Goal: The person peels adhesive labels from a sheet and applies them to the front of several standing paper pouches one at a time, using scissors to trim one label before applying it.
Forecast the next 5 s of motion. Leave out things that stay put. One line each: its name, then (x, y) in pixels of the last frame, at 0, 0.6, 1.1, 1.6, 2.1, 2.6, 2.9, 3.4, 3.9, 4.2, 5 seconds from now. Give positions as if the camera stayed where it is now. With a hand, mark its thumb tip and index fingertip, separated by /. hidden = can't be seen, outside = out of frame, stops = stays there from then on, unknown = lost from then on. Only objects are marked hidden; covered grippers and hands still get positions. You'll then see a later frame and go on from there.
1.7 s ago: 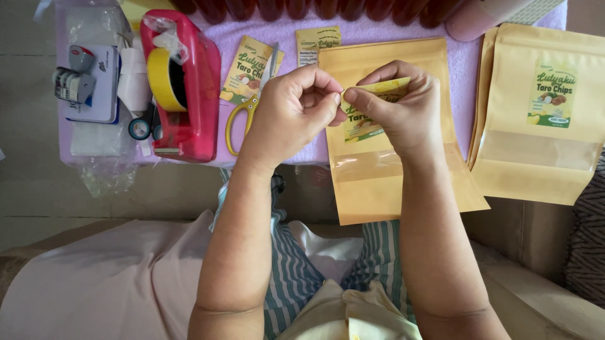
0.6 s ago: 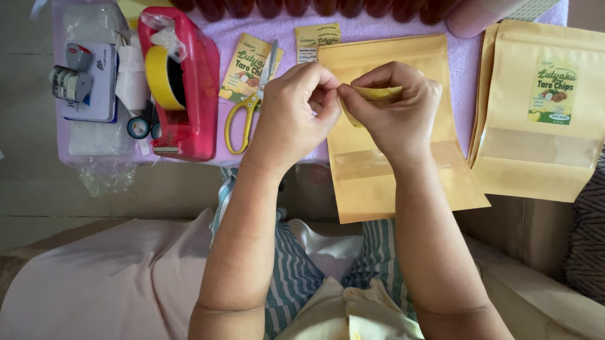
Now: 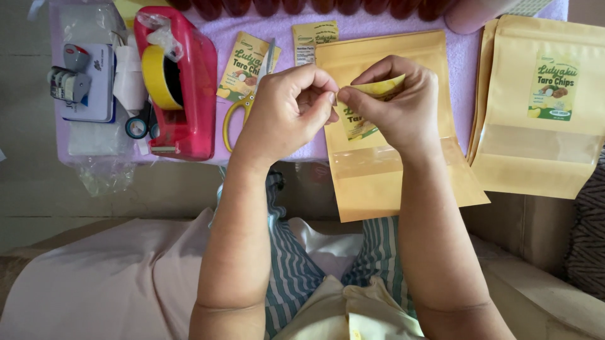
yellow Taro Chips front label: (369, 104) (367, 103) (364, 103) (366, 106) (364, 109) (359, 102) (344, 50) (297, 48) (314, 37) (342, 31) (197, 201)
left hand: (331, 94)/(331, 104) (326, 94)/(327, 99) (325, 93)/(327, 97) (326, 98)/(327, 104) (327, 101)/(327, 109) (323, 95)/(324, 100) (335, 86)/(331, 89) (324, 83)/(323, 90) (343, 74)/(318, 70) (301, 54)/(301, 64) (208, 212)/(209, 197)
right hand: (339, 91)/(358, 89) (341, 90)/(353, 88) (341, 90)/(354, 87) (339, 94)/(354, 92) (336, 99)/(354, 97) (335, 95)/(354, 69) (344, 82)/(352, 61) (339, 79)/(331, 74) (344, 72)/(339, 59) (358, 65)/(360, 62) (214, 260)/(206, 205)

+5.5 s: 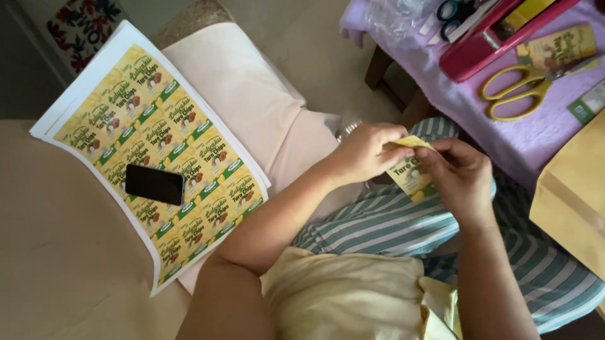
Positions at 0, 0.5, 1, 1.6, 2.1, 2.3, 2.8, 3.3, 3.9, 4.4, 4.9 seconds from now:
yellow Taro Chips front label: (412, 168) (167, 102) (142, 106) (141, 107) (180, 76) (217, 75) (359, 88) (555, 170) outside outside outside
left hand: (412, 153)/(402, 153) (177, 116)/(159, 119) (157, 117)/(142, 123) (158, 117)/(147, 121) (186, 89)/(175, 90) (209, 84)/(196, 79) (341, 88)/(330, 39) (565, 153)/(593, 88) outside (603, 169)/outside (604, 172)/outside
right hand: (420, 151)/(423, 153) (383, 164)/(385, 145) (379, 169)/(380, 153) (377, 170)/(378, 155) (379, 175)/(380, 158) (379, 176)/(378, 160) (395, 166)/(414, 134) (581, 171)/(579, 172) outside outside outside

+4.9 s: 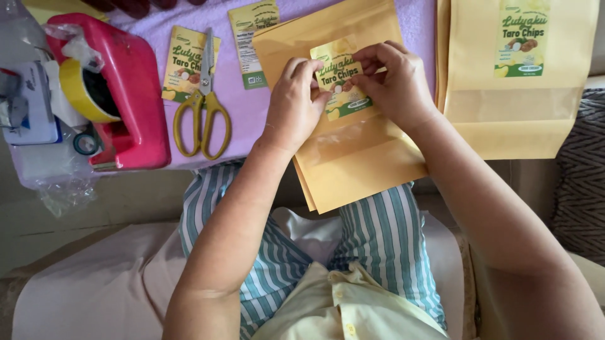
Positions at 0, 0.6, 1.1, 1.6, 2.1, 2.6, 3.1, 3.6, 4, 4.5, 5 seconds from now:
yellow Taro Chips front label: (341, 79) (339, 78) (340, 77) (338, 78) (341, 76) (341, 62) (344, 60) (342, 74) stops
pale yellow label backing paper: hidden hidden hidden hidden hidden (339, 91) (346, 88) (354, 214) (122, 34) (5, 60) (14, 67)
left hand: (326, 94)/(322, 68) (327, 94)/(323, 66) (332, 93)/(342, 71) (330, 107)/(340, 72) (311, 130)/(332, 93) (307, 111)/(332, 84) (326, 110)/(322, 109) (340, 210)/(336, 209) (111, 73)/(101, 54) (35, 88)/(37, 85) (128, 55)/(122, 43)
right hand: (359, 78)/(356, 60) (354, 76)/(353, 63) (358, 79)/(342, 62) (353, 80)/(347, 38) (342, 69)/(320, 50) (328, 53)/(329, 42) (331, 52)/(330, 45) (314, 85)/(312, 58) (311, 120)/(295, 71) (307, 125)/(295, 65) (302, 115)/(310, 52)

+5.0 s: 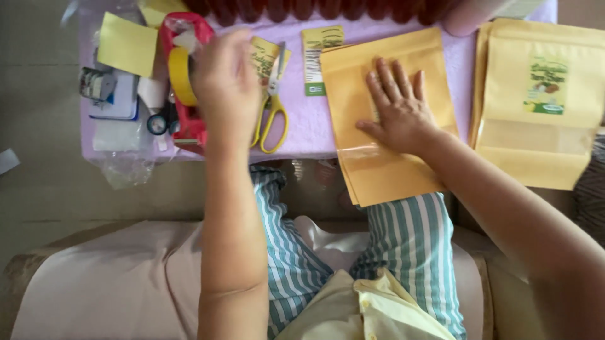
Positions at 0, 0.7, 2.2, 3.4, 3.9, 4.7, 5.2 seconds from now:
kraft paper pouch with window: (392, 115) (403, 120) (419, 141) (422, 147) stops
yellow nutrition facts label: (320, 59) (324, 54) (319, 51) (459, 207) (448, 229) (447, 214) (455, 208)
left hand: (246, 46)/(248, 36) (324, 70)/(308, 43) (307, 60)/(304, 67) (443, 216)/(438, 202) (419, 206)/(426, 203) (430, 194)/(430, 196) (427, 189)/(430, 198)
right hand: (356, 123)/(369, 71) (380, 208)/(375, 180) (490, 196)/(503, 176) (444, 177)/(463, 153) (415, 202)/(436, 188) (432, 188)/(450, 180) (425, 182)/(449, 178)

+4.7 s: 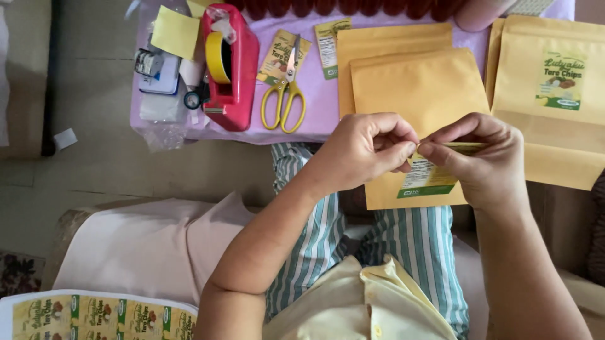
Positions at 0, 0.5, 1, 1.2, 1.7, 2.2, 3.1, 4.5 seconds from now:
yellow nutrition facts label: (431, 170) (437, 163) (452, 153) (444, 155) (444, 162) (441, 159) (443, 161) (410, 120)
left hand: (414, 148)/(414, 151) (411, 143)/(412, 150) (406, 137)/(407, 144) (406, 138)/(408, 141) (412, 140)/(412, 147) (406, 141)/(404, 146) (409, 144)/(408, 152) (397, 125)/(389, 128)
right hand: (421, 151)/(438, 143) (414, 144)/(436, 139) (414, 140)/(435, 137) (417, 139)/(437, 133) (415, 147)/(441, 132) (414, 144)/(439, 132) (413, 153)/(437, 133) (411, 141)/(411, 133)

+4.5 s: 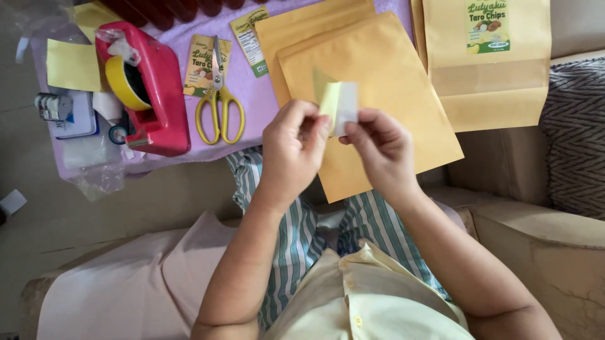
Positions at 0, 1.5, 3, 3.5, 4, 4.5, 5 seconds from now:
yellow nutrition facts label: (340, 106) (346, 137) (324, 68) stops
left hand: (326, 116)/(320, 120) (332, 129)/(330, 126) (313, 62)/(300, 50) (309, 67)/(297, 60) (314, 68)/(304, 61) (315, 70)/(311, 64) (315, 73)/(317, 44)
right hand: (350, 126)/(348, 118) (360, 124)/(360, 128) (349, 42)/(349, 31) (336, 54)/(350, 36) (338, 55)/(352, 43) (339, 56)/(350, 46) (336, 68)/(326, 41)

